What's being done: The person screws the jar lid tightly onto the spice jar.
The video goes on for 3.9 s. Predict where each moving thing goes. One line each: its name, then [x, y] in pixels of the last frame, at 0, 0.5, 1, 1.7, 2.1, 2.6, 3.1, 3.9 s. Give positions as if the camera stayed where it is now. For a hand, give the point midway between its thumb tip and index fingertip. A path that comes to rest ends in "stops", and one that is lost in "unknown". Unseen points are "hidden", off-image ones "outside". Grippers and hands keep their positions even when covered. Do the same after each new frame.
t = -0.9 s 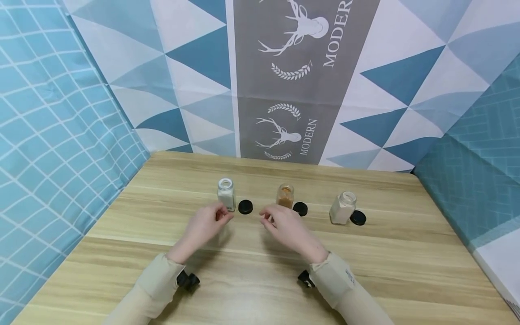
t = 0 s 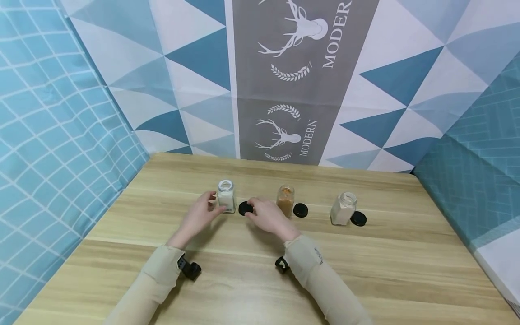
black jar lid: [245, 209] [244, 208] [243, 209] [244, 207] [243, 196] [244, 184] [235, 178] [225, 184]
right hand: [241, 209] [236, 206] [237, 208] [239, 207] [239, 194] [239, 182] [229, 177] [219, 182]

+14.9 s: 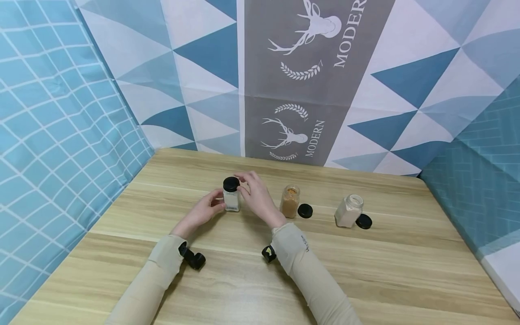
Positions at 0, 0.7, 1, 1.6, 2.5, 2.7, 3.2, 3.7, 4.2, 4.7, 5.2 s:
left hand: [222, 198] [222, 198] [222, 198] [222, 199] [222, 200] [222, 200] [223, 199] [215, 183] [234, 180] [259, 187] [275, 197]
right hand: [230, 181] [227, 182] [228, 182] [226, 183] [227, 183] [228, 183] [230, 181] [250, 176] [273, 182] [291, 189] [299, 199]

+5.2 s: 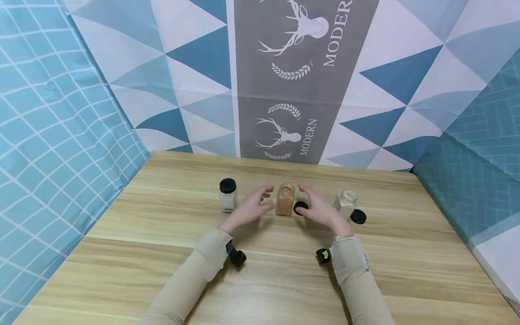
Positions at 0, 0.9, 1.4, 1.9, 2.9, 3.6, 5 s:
black jar lid: [301, 207] [301, 207] [302, 204] [303, 196] [297, 182] [287, 185] [286, 186]
right hand: [294, 197] [295, 207] [297, 204] [298, 196] [294, 182] [284, 183] [283, 186]

